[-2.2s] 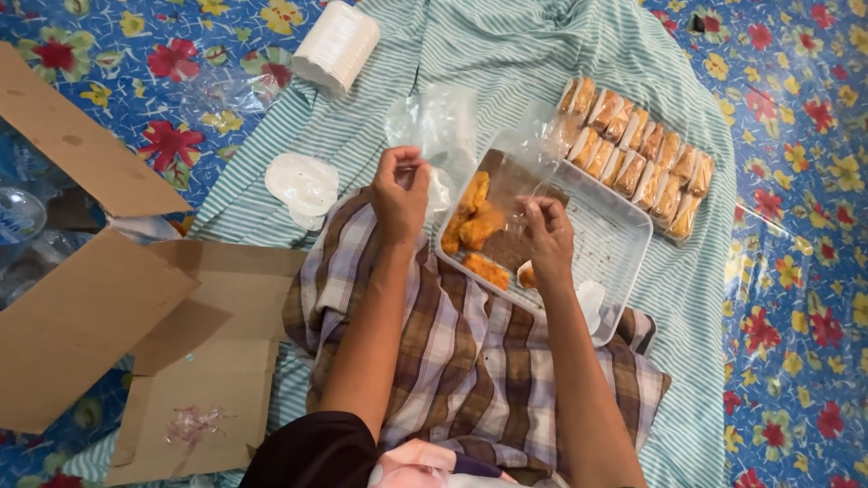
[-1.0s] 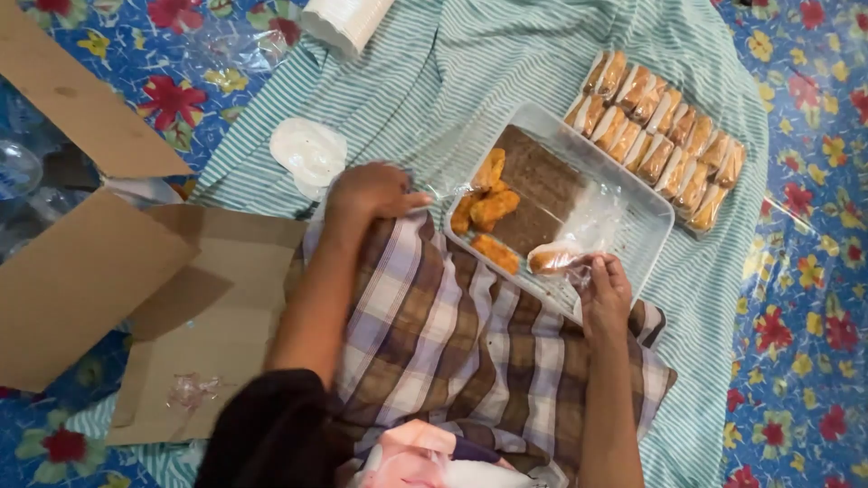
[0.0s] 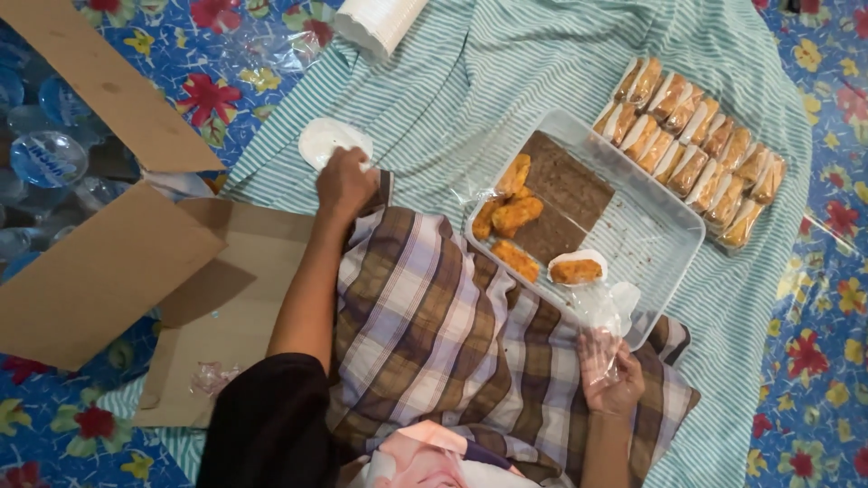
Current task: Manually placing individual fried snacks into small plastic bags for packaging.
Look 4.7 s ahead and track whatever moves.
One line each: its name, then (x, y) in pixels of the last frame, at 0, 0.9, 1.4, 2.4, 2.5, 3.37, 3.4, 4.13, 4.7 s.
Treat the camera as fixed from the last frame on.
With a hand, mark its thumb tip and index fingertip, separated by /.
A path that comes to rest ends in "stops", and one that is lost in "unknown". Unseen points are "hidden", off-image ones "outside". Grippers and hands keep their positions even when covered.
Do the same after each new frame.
clear plastic bag: (468, 190) (479, 150) (448, 146) stops
clear plastic bag: (275, 52) (275, 52) (275, 52) (275, 52) (286, 50) (384, 70) (388, 70) (453, 85) (453, 85)
left hand: (367, 168)/(363, 168) (456, 164)/(459, 160) (356, 99)/(357, 107) (303, 102)/(295, 80) (299, 98)/(293, 77) (351, 65)/(340, 49) (360, 69)/(351, 53) (581, 184)/(596, 177) (616, 276)/(605, 250)

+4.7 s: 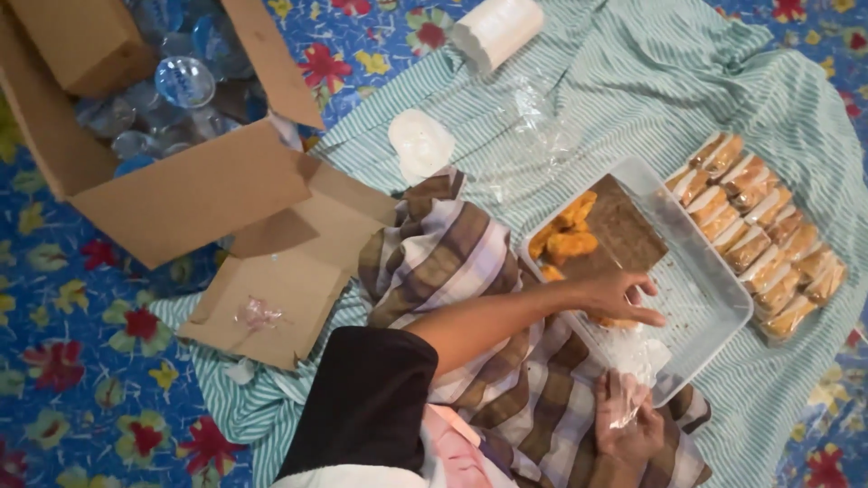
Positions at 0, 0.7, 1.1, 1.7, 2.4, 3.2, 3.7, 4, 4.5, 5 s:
small clear plastic bag: (625, 374) (638, 367) (633, 346) (620, 332) (625, 330) (611, 334) (612, 318) (615, 323) (620, 320) (632, 328)
left hand: (661, 320)/(651, 297) (652, 339)/(667, 325) (643, 307)/(656, 285) (631, 296)/(631, 290) (631, 280)/(632, 279) (611, 291)/(623, 271) (614, 311)/(625, 292) (616, 318)/(632, 301) (614, 313)/(626, 297) (612, 332)/(622, 333)
right hand: (645, 409)/(635, 410) (661, 394)/(649, 380) (652, 379)/(656, 374) (654, 376)/(648, 373) (655, 373)/(655, 380) (642, 384)/(650, 385) (594, 323)/(622, 332) (595, 321)/(629, 333) (606, 339)/(622, 334) (626, 344)/(642, 334)

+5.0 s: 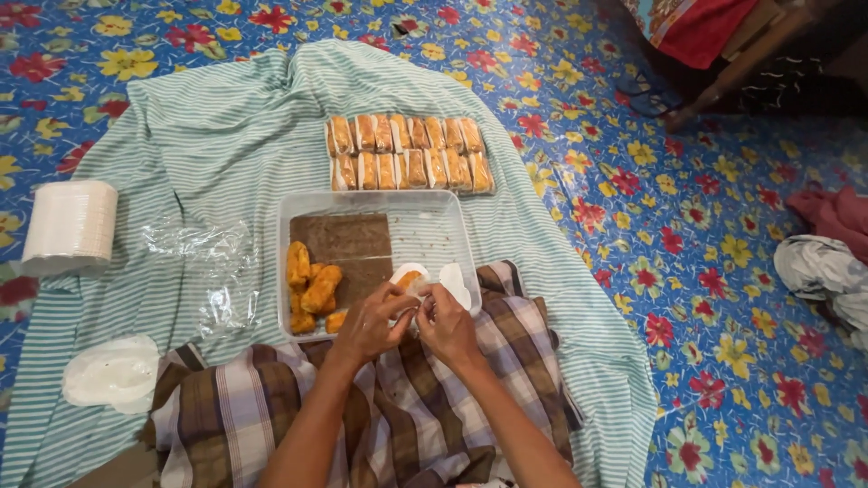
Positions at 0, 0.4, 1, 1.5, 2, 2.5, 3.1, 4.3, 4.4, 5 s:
small clear plastic bag: (415, 298) (413, 300) (454, 288) (455, 288) (463, 287) (467, 282) (488, 294) (501, 297) (502, 297) (521, 285)
left hand: (411, 314)/(416, 307) (399, 307)/(409, 302) (404, 303)/(422, 284) (406, 306)/(422, 304) (406, 306)/(433, 292) (420, 313)/(431, 305) (401, 290)/(393, 267) (410, 301)/(395, 283) (410, 301)/(397, 285) (416, 291)/(409, 275)
right hand: (423, 311)/(421, 296) (415, 308)/(417, 292) (482, 291)/(462, 269) (481, 294)/(464, 265) (481, 280)/(465, 271) (490, 276)/(461, 263) (498, 276)/(483, 266) (511, 282)/(495, 273) (511, 281)/(495, 273) (532, 268)/(512, 257)

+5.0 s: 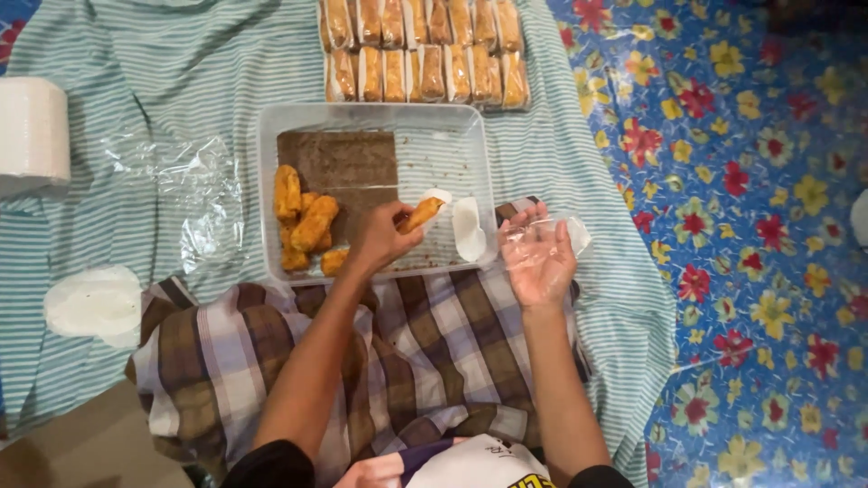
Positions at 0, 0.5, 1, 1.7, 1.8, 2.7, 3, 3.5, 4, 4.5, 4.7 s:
small clear plastic bag: (545, 240) (539, 229) (525, 228) (507, 226) (499, 225) (494, 227) (482, 227) (479, 240) (480, 232) (451, 245) (451, 246)
fried snack on white paper liner: (422, 213) (434, 272) (443, 273) (449, 260) (445, 256) (464, 240) (458, 237) (456, 250) (462, 244) (455, 236) (457, 235)
left hand: (422, 235)/(415, 214) (425, 292)/(430, 261) (435, 290)/(435, 262) (449, 276)/(436, 261) (449, 271)/(436, 262) (442, 276)/(433, 254) (437, 276)/(422, 245) (434, 287)/(429, 262) (434, 282)/(428, 277) (424, 269)/(410, 267) (421, 269)/(408, 268)
right hand: (562, 221)/(540, 204) (554, 210)/(532, 191) (524, 218)/(507, 196) (487, 232)/(474, 207) (476, 236)/(464, 210) (463, 238)/(456, 216) (451, 244)/(438, 224) (491, 219)/(472, 186) (487, 207)/(475, 190) (433, 241)/(449, 205) (425, 248)/(444, 210)

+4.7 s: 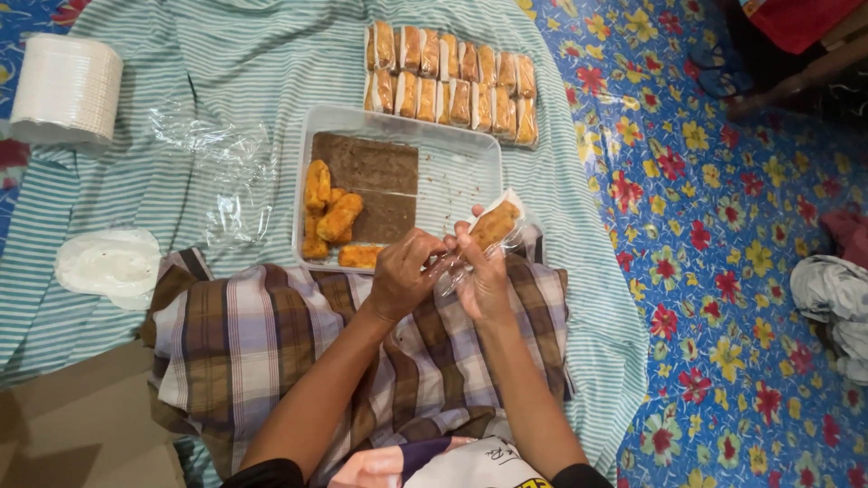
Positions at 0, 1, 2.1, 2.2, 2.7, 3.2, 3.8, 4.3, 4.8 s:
small clear plastic bag: (484, 236) (502, 238) (460, 270) (461, 272) (460, 278) (462, 279) (473, 276) (461, 271) (456, 271)
fried snack on white paper liner: (494, 225) (507, 225) (454, 267) (454, 267) (453, 275) (455, 276) (461, 266) (451, 263) (447, 261)
left hand: (458, 252)/(446, 250) (475, 281)/(463, 289) (440, 241)/(439, 240) (439, 241)/(438, 241) (435, 243)/(431, 253) (434, 251)/(424, 257) (412, 249)/(423, 227) (453, 284)/(462, 237) (451, 281)/(451, 247)
right hand: (460, 237)/(477, 208) (483, 246)/(484, 214) (473, 272)/(470, 255) (474, 269)/(474, 262) (477, 260)/(468, 262) (481, 269)/(472, 271) (489, 270)/(483, 269) (476, 267)/(472, 271) (482, 266)/(478, 297)

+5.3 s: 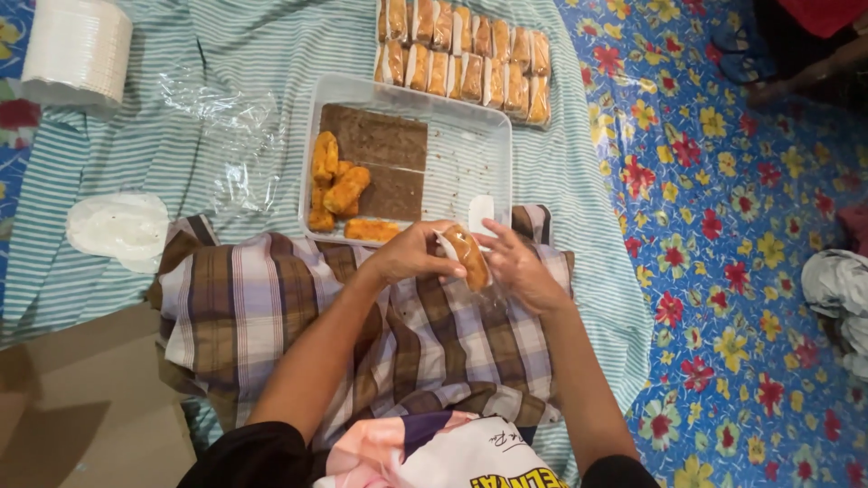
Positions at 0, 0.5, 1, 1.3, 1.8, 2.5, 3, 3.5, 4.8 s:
small clear plastic bag: (469, 263) (472, 275) (478, 252) (510, 216) (525, 209) (527, 213) (513, 210) (505, 211) (517, 215)
fried snack on white paper liner: (465, 255) (469, 266) (481, 243) (515, 211) (531, 208) (532, 211) (518, 211) (509, 212) (522, 215)
left hand: (470, 274)/(471, 245) (462, 245)/(469, 236) (453, 214)/(451, 197) (451, 214)/(457, 202) (470, 247)/(470, 223) (483, 261)/(471, 238) (478, 245)/(480, 212) (470, 228)/(473, 227) (474, 239)/(469, 238)
right hand: (488, 261)/(484, 221) (446, 296)/(442, 256) (472, 258)/(468, 243) (518, 226)/(507, 199) (517, 235)/(530, 193) (510, 245)/(530, 198) (483, 239)/(515, 201) (475, 237)/(508, 203) (482, 235)/(521, 194)

